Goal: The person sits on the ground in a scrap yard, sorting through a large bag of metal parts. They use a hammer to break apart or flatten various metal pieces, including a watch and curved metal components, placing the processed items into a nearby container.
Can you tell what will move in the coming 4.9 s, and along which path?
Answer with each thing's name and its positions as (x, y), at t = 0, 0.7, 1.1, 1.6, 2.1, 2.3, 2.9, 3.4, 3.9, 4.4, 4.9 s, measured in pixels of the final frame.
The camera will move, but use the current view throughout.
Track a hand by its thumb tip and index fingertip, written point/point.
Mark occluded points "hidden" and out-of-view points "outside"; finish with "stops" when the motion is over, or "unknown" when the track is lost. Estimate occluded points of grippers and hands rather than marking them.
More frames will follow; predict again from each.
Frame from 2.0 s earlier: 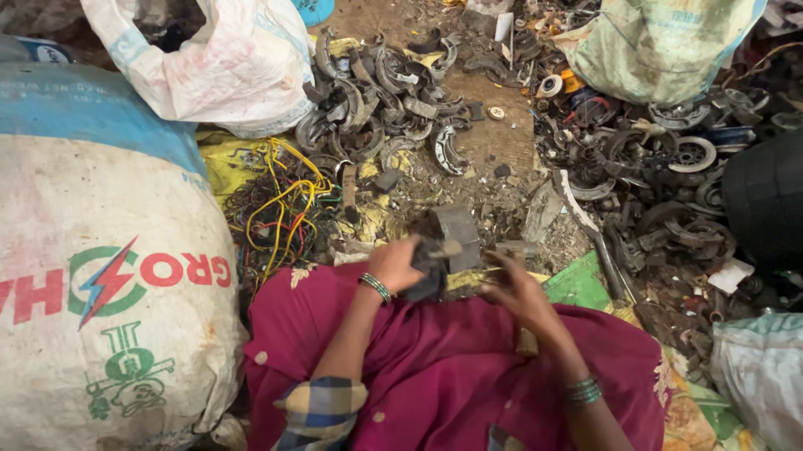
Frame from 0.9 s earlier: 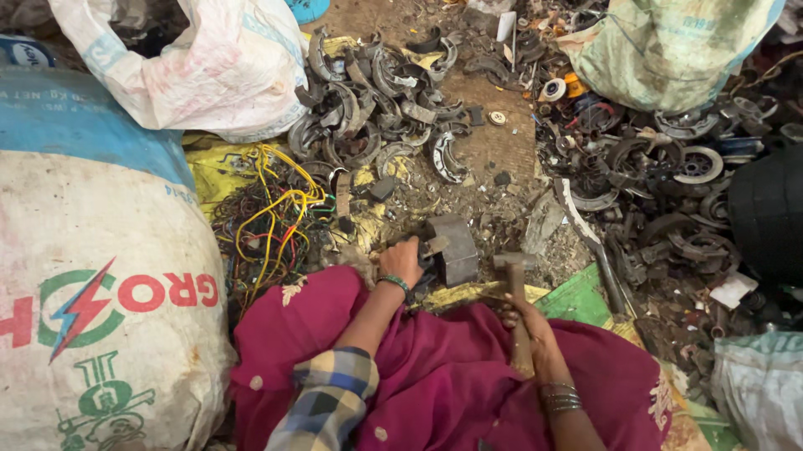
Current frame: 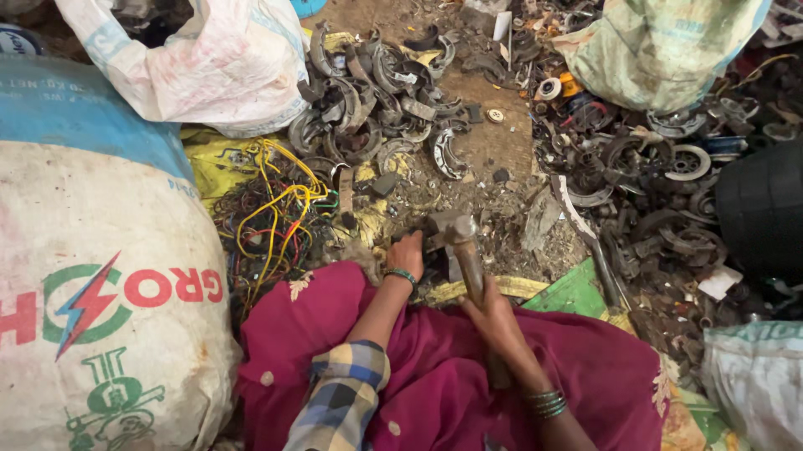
wooden-handled hammer: (473, 276) (418, 290) (488, 310) (388, 295) (516, 324) (400, 311) (397, 305) (505, 282) (505, 249) (439, 293) (584, 310)
black cloth rag: (430, 257) (387, 273) (365, 287) (355, 283) (378, 295) (371, 295) (359, 283) (379, 272) (394, 264) (403, 278) (416, 285)
small metal scrap part: (434, 242) (391, 258) (373, 278) (379, 280) (384, 283) (379, 280) (362, 272) (383, 263) (397, 255) (407, 265) (418, 276)
left hand: (417, 240)/(420, 234) (374, 256)/(377, 256) (355, 283)/(358, 277) (343, 269)/(346, 267) (366, 287)/(369, 282) (357, 281)/(359, 279) (344, 271)/(347, 271) (367, 264)/(370, 261) (381, 259)/(382, 256) (393, 268)/(394, 268) (403, 278)/(405, 277)
right hand: (464, 293)/(481, 277) (414, 312)/(432, 295) (465, 331)/(487, 303) (390, 322)/(408, 308) (449, 325)/(464, 310) (399, 330)/(414, 314) (390, 318)/(407, 306) (546, 293)/(536, 272) (486, 277)/(496, 270) (442, 305)/(455, 290) (587, 319)/(603, 297)

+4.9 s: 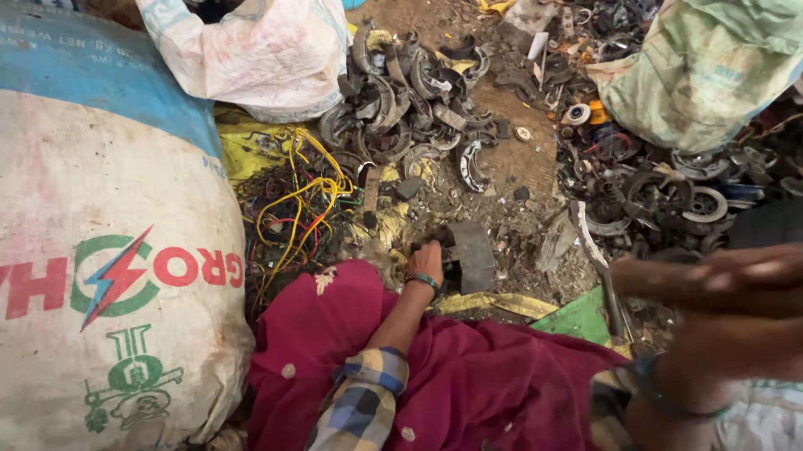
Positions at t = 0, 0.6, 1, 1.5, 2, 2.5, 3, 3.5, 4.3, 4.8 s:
wooden-handled hammer: (728, 286) (743, 292) (531, 281) (770, 307) (750, 260) (547, 300) (759, 291) (584, 332) (791, 250) (791, 250)
black cloth rag: (447, 263) (462, 265) (467, 268) (474, 271) (481, 270) (482, 275) (481, 274) (470, 279) (522, 268) (492, 244)
small metal scrap part: (449, 253) (468, 255) (474, 257) (481, 260) (489, 258) (490, 261) (492, 263) (497, 261) (712, 245) outside
left hand: (432, 254)/(435, 253) (451, 257)/(453, 254) (459, 252)/(461, 242) (464, 260)/(465, 260) (473, 262)/(474, 258) (477, 264)/(480, 259) (475, 262)/(477, 259) (476, 275)/(471, 253) (531, 253)/(539, 234) (504, 243)/(511, 220)
right hand: (715, 303)/(739, 278) (718, 298)/(720, 290) (522, 312)/(540, 305) (790, 331)/(764, 308) (698, 300)/(697, 291) (545, 325)/(557, 311) (696, 306)/(717, 292) (577, 324)/(567, 335) (726, 275)/(745, 259) outside

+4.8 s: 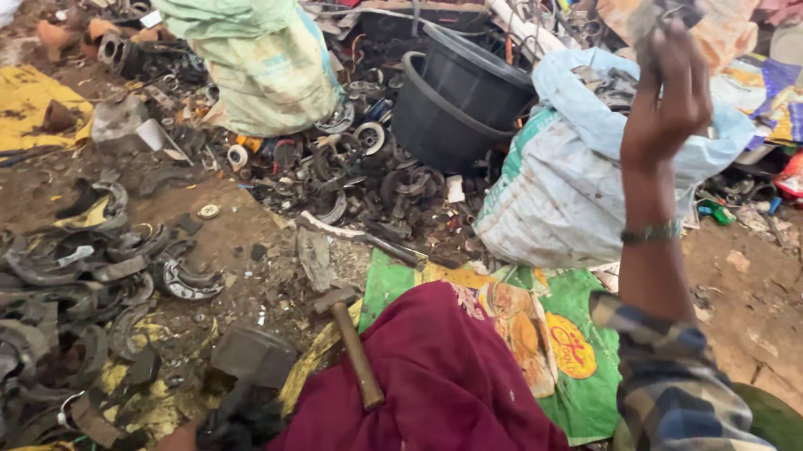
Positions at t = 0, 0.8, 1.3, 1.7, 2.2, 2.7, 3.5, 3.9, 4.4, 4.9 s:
black cloth rag: (241, 420) (274, 399) (289, 405) (291, 400) stops
silver wristwatch with metal strap: (141, 379) (141, 379) (141, 379) (141, 379) (141, 379) (141, 379) (108, 369) (64, 365) (138, 338) (375, 335)
left hand: (228, 439)/(219, 403) (263, 413)/(243, 395) (281, 413)/(254, 381) (280, 390)/(248, 363) (283, 384)/(251, 359) (277, 382)/(248, 356) (95, 386)/(90, 386) (66, 364)/(59, 390) (51, 340)/(59, 337) (323, 321)/(325, 311)
right hand: (651, 52)/(662, 32) (368, 277)/(366, 271) (387, 305)/(378, 296) (387, 304)/(380, 294) (387, 300)/(380, 291) (391, 298)/(382, 288) (398, 293)/(391, 283) (403, 295)/(395, 284) (399, 282)/(397, 275) (393, 331)/(379, 342)

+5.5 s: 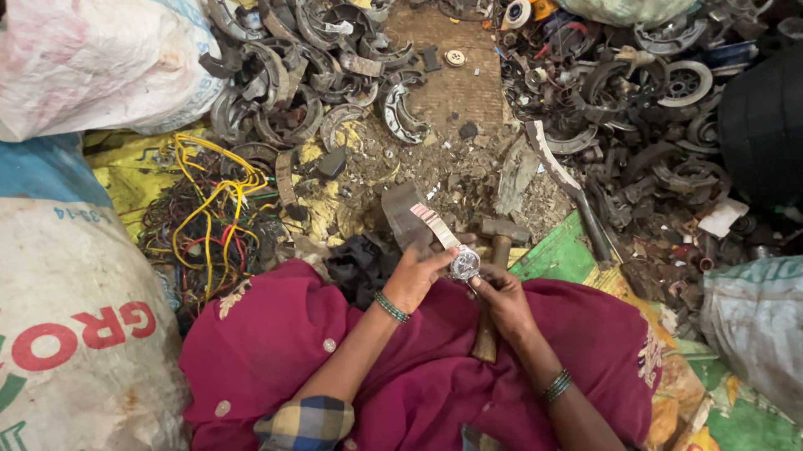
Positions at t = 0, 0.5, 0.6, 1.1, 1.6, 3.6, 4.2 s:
silver wristwatch with metal strap: (463, 263) (463, 262) (461, 261) (463, 262) (464, 260) (499, 254) (514, 253)
left hand: (454, 250)/(458, 227) (462, 264)/(455, 219) (461, 265)/(453, 217) (456, 259)/(455, 217) (453, 256)/(454, 216) outside (491, 262)/(491, 256)
right hand: (474, 280)/(470, 268) (474, 280)/(470, 269) (472, 282)/(470, 270) (474, 282)/(472, 270) (477, 278)/(482, 252) (507, 261)/(505, 234) (518, 269)/(523, 241)

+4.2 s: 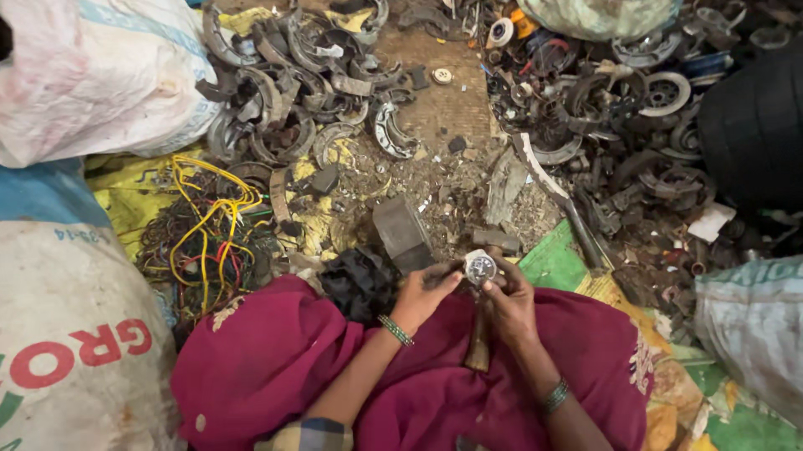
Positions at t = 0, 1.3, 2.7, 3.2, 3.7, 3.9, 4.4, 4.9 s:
silver wristwatch with metal strap: (479, 267) (476, 263) (482, 262) (480, 263) (469, 266) (465, 268) (367, 256) (369, 274)
left hand: (458, 276)/(460, 270) (459, 272)/(465, 263) (462, 270)/(469, 260) (464, 273)/(467, 263) (453, 260)/(462, 257) (454, 269)/(458, 256) (364, 280)/(348, 255) (356, 298)/(340, 265)
right hand: (483, 283)/(489, 255) (481, 278)/(490, 250) (490, 278)/(498, 249) (489, 277)/(491, 253) (474, 286)/(489, 268) (479, 286)/(492, 265) (526, 261)/(531, 247) (521, 263)/(525, 248)

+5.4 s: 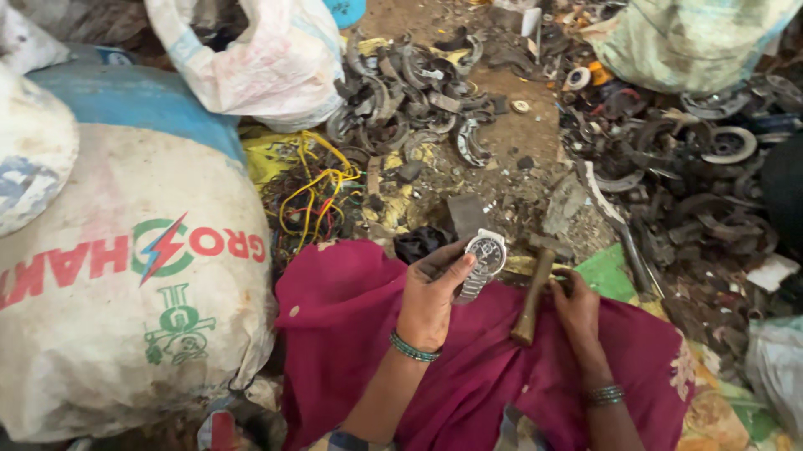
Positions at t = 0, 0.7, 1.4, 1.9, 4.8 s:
silver wristwatch with metal strap: (484, 256) (484, 282) (480, 274) (475, 277) hidden
left hand: (469, 260)/(473, 244) (484, 276)/(481, 261) (477, 274)/(472, 256) (474, 275)/(468, 259) unknown
right hand: (553, 280)/(558, 270) (553, 283)/(557, 273) (552, 284)/(555, 276) (550, 285)/(554, 276) outside

